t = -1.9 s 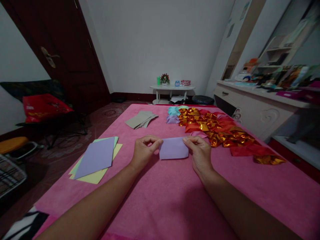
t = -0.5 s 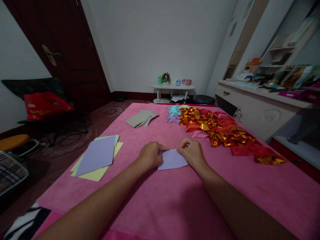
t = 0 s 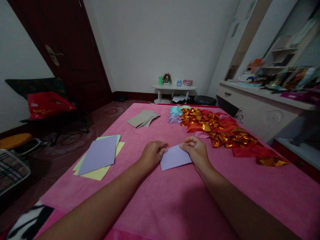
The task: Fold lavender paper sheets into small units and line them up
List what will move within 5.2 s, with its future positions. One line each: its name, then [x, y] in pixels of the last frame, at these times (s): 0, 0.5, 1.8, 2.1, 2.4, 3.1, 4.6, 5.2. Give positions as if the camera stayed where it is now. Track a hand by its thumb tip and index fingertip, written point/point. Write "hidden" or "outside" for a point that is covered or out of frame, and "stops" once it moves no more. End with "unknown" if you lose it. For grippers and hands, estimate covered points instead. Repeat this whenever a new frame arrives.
folded lavender paper: [175, 157] [174, 159] [172, 161] [170, 164] [170, 162] [171, 160] [172, 152] [171, 144]
left hand: [167, 150]/[169, 145] [166, 149]/[160, 154] [165, 153]/[157, 157] [167, 152]/[163, 157] [168, 150]/[167, 153] [169, 148]/[164, 153] [166, 144]/[160, 149] [160, 140]/[158, 145]
right hand: [180, 145]/[186, 142] [179, 145]/[186, 142] [183, 150]/[181, 152] [169, 151]/[168, 151] [171, 151]/[172, 154] [174, 146]/[176, 151] [182, 141]/[181, 146] [185, 138]/[185, 137]

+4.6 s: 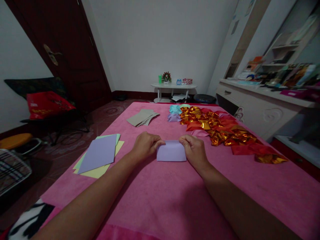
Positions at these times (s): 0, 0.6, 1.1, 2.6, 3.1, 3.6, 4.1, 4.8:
folded lavender paper: [171, 151] [170, 143] [170, 138] [168, 144] [170, 137] [174, 146] [172, 151] [168, 153]
left hand: [165, 142]/[159, 148] [159, 138]/[157, 144] [161, 136]/[162, 134] [163, 141]/[161, 134] [163, 136]/[166, 138] [174, 146]/[176, 151] [165, 138]/[170, 137] [167, 147]/[167, 144]
right hand: [181, 140]/[180, 144] [184, 136]/[184, 136] [180, 141]/[182, 142] [177, 143]/[175, 142] [187, 138]/[178, 136] [173, 145]/[170, 144] [180, 144]/[174, 144] [175, 144]/[171, 144]

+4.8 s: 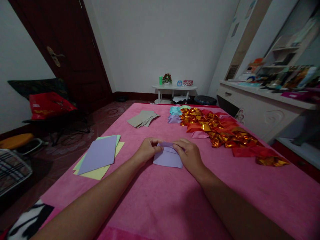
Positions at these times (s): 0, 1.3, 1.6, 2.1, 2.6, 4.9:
folded lavender paper: [168, 155] [165, 157] [166, 156] [167, 150] [166, 150] [167, 145]
left hand: [167, 149]/[167, 146] [152, 158]/[165, 152] [153, 165]/[166, 150] [162, 152]/[161, 159] [160, 148]/[153, 155] [163, 150]/[159, 148]
right hand: [175, 145]/[171, 145] [182, 166]/[171, 153] [180, 173]/[169, 151] [175, 156]/[169, 158] [176, 150]/[177, 156] unknown

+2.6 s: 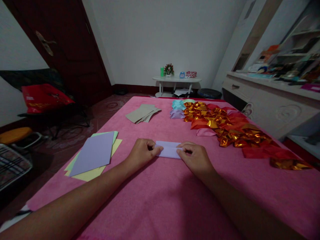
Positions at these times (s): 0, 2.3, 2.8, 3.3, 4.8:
folded lavender paper: [169, 149] [169, 144] [170, 145] [167, 140] [168, 137]
left hand: [161, 148]/[154, 155] [165, 149]/[160, 146] [165, 149]/[160, 146] [164, 144]/[160, 143] [164, 138]/[160, 145]

